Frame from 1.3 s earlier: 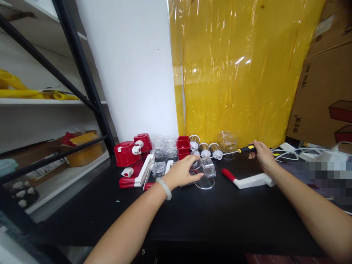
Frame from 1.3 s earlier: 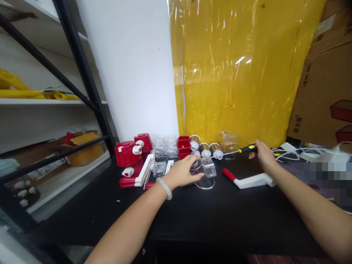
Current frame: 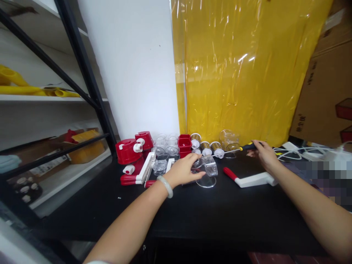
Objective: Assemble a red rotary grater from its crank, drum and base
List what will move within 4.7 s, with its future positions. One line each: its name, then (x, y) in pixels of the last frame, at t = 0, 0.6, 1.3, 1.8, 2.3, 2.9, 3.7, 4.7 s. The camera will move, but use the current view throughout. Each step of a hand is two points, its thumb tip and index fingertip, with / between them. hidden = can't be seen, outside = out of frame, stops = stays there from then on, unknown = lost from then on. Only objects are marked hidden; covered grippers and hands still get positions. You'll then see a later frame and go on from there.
right hand: (252, 142)/(251, 142) (254, 145)/(251, 140) (257, 141)/(255, 143) (255, 143)/(252, 141) (259, 144)/(253, 141) (257, 142)/(254, 142) (261, 141)/(254, 142) (256, 141)/(255, 141)

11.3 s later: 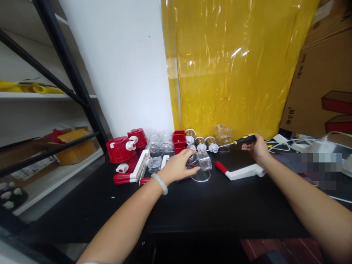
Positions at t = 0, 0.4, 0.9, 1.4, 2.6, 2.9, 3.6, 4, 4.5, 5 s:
right hand: (254, 132)/(249, 135) (250, 135)/(248, 134) (255, 133)/(248, 134) (247, 129)/(250, 132) (251, 130)/(249, 131) (252, 133)/(250, 131) (252, 128)/(251, 128) (250, 131)/(251, 127) (255, 128)/(249, 131) (255, 127)/(251, 135)

